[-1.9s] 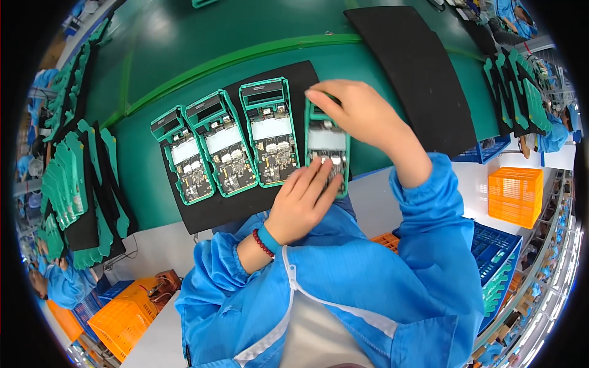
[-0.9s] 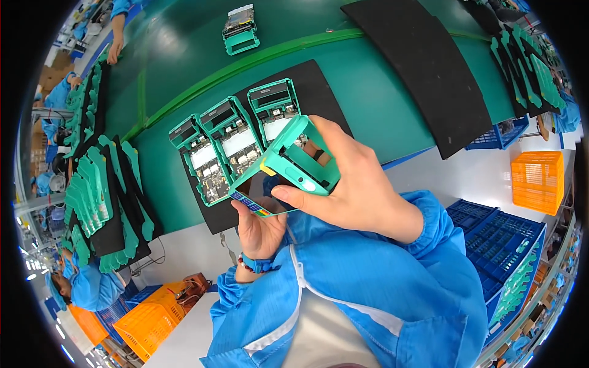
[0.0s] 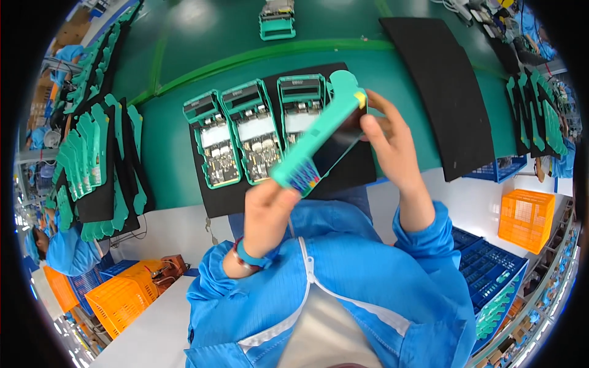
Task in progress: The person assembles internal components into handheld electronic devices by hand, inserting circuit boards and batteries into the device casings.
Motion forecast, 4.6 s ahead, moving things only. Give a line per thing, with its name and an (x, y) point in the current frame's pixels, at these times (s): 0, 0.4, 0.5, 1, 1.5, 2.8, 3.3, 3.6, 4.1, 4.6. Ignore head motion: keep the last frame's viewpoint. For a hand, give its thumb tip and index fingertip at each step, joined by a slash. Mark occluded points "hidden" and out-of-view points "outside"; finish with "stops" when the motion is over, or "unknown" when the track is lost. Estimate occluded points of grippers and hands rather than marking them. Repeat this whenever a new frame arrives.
green handheld terminal with circuit board: (322, 136) (361, 125) (350, 126) (354, 133) (271, 10) outside stops
green handheld terminal with circuit board: (302, 109) (302, 109) (302, 109) (292, 139) (218, 47) (187, 10) stops
green handheld terminal with circuit board: (254, 132) (254, 132) (254, 132) (259, 152) (195, 94) (177, 29) stops
green handheld terminal with circuit board: (214, 140) (214, 140) (215, 140) (228, 161) (173, 140) (169, 52) stops
black foam mat: (280, 143) (280, 143) (276, 140) (277, 158) (220, 106) (186, 42) stops
black foam mat: (92, 179) (92, 179) (92, 179) (92, 179) (92, 179) (92, 179) (86, 173) (81, 170) (157, 186) (268, 147)
green device casing: hidden (69, 176) (69, 176) (69, 176) (69, 176) (69, 176) (64, 179) (59, 175) (70, 164) (199, 137)
green device casing: hidden (77, 169) (77, 169) (77, 169) (77, 169) (77, 169) (73, 170) (68, 166) (99, 160) (236, 126)
green device casing: hidden (86, 161) (86, 161) (86, 161) (86, 161) (86, 161) (82, 159) (78, 157) (134, 158) (280, 119)
green device casing: hidden (97, 151) (97, 151) (97, 151) (97, 151) (97, 151) (98, 141) (92, 138) (185, 153) (322, 111)
circuit board with green printer bracket: (277, 18) (277, 18) (277, 18) (277, 18) hidden (287, 6) (299, 64) (314, 71) (351, 83) (391, 99)
left hand: (293, 197)/(302, 174) (255, 165)/(227, 131) (222, 166)/(188, 139) (216, 179)/(217, 159) (182, 162)/(189, 143) (98, 221)/(93, 224) (85, 200)/(90, 195) (90, 202)/(83, 196) (152, 234)/(130, 208) (294, 211)/(296, 195)
right hand: (368, 119)/(363, 100) (363, 128)/(365, 107) (360, 129)/(375, 101) (370, 148)/(366, 119) outside/(287, 1) (282, 24)/(299, 3) (319, 90)/(319, 55) (331, 100)/(333, 65) (365, 112)/(369, 79) (405, 132)/(415, 95)

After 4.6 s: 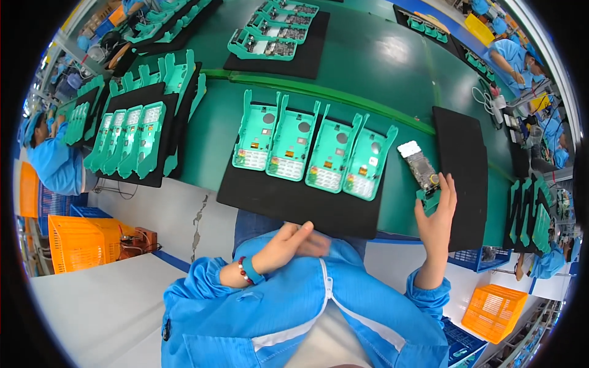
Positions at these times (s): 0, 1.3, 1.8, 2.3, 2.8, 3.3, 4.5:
green device casing: (255, 136) (260, 160) stops
green device casing: (292, 144) (296, 164) stops
green device casing: (330, 155) (335, 167) stops
circuit board with green printer bracket: (421, 173) (417, 165) (320, 239) (334, 211) (328, 211) (326, 204) (412, 180)
left hand: (310, 235)/(314, 223) (256, 183)/(238, 147) (303, 185)/(342, 221) (306, 229)/(326, 188) (317, 233)/(313, 175) (317, 237)/(325, 187) (346, 225)/(354, 214)
right hand: (420, 202)/(438, 176) (415, 184)/(430, 174) (341, 261)/(357, 218) (347, 239)/(374, 177) (346, 206)/(356, 171) (344, 211)/(348, 186) (423, 187)/(441, 169)

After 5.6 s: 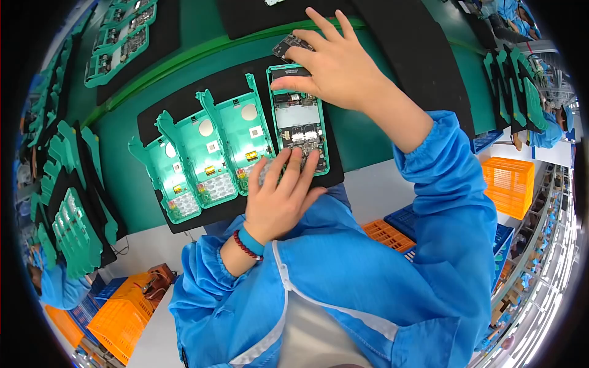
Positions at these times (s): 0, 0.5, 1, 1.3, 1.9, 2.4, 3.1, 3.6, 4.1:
green device casing: (299, 121) (283, 141) (256, 168) (260, 165) (310, 134) (292, 117) stops
circuit board with green printer bracket: (299, 118) (287, 124) (276, 158) (277, 153) (309, 132) (292, 115) stops
circuit board with green printer bracket: (296, 48) (296, 48) (296, 48) (296, 48) (340, 51) (353, 41) (280, 187) (268, 196) (272, 189)
left hand: (316, 191)/(313, 156) (251, 200)/(248, 174) (194, 198)/(213, 176) (194, 201)/(212, 179) (303, 198)/(317, 179) (318, 184)/(316, 164) (268, 200)/(261, 154) (270, 220)/(256, 161) (269, 211)/(248, 177)
right hand: (279, 86)/(293, 54) (327, 120)/(331, 71) (268, 192)/(292, 114) (282, 175)/(296, 110) (364, 55)/(394, 40) (374, 33)/(397, 32) (303, 202)/(284, 155) (297, 205)/(291, 188) (318, 196)/(308, 157)

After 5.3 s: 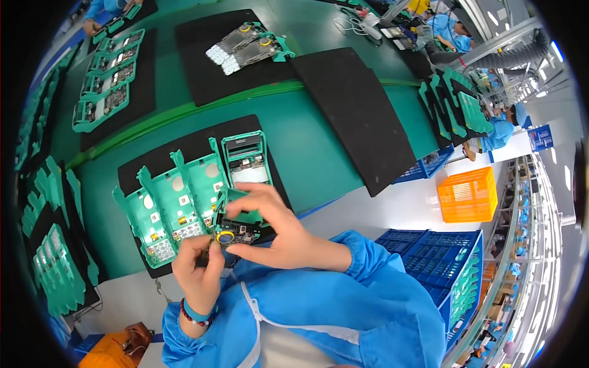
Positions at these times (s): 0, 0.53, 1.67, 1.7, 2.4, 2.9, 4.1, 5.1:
circuit board with green printer bracket: (232, 230) (234, 221) (245, 223) (247, 225) (252, 235) (244, 236) (213, 187) (213, 192)
left hand: (217, 245)/(211, 241) (228, 237)/(222, 233) (238, 243)/(233, 231) (242, 247)/(236, 236) (248, 263)/(230, 235) (243, 258)/(225, 238) (225, 241)/(223, 235) (243, 243)/(231, 217)
right hand: (236, 248)/(231, 208) (249, 238)/(253, 181) (258, 247)/(272, 191) (260, 245)/(274, 191) (261, 252)/(279, 215) (257, 257)/(268, 211) (214, 181)/(214, 142) (195, 180)/(213, 134)

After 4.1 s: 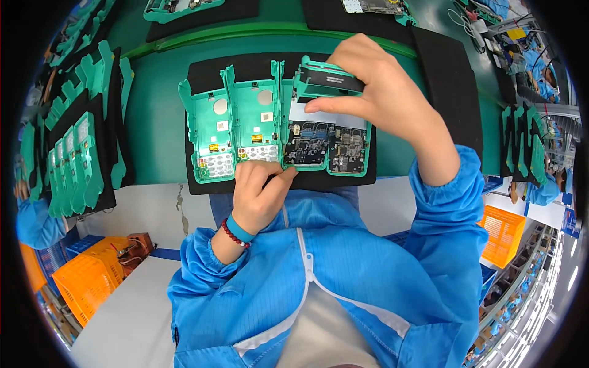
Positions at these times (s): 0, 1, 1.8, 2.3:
green device casing: (306, 129) (301, 126) (266, 112) (281, 140)
circuit board with green printer bracket: (315, 115) (295, 123) (292, 96) (293, 133)
left hand: (288, 178)/(292, 172) (303, 187)/(305, 155) (180, 152)/(197, 125) (208, 176)/(239, 148)
right hand: (317, 109)/(329, 69) (280, 103)/(312, 64) (300, 123)/(321, 58) (284, 165)/(322, 100)

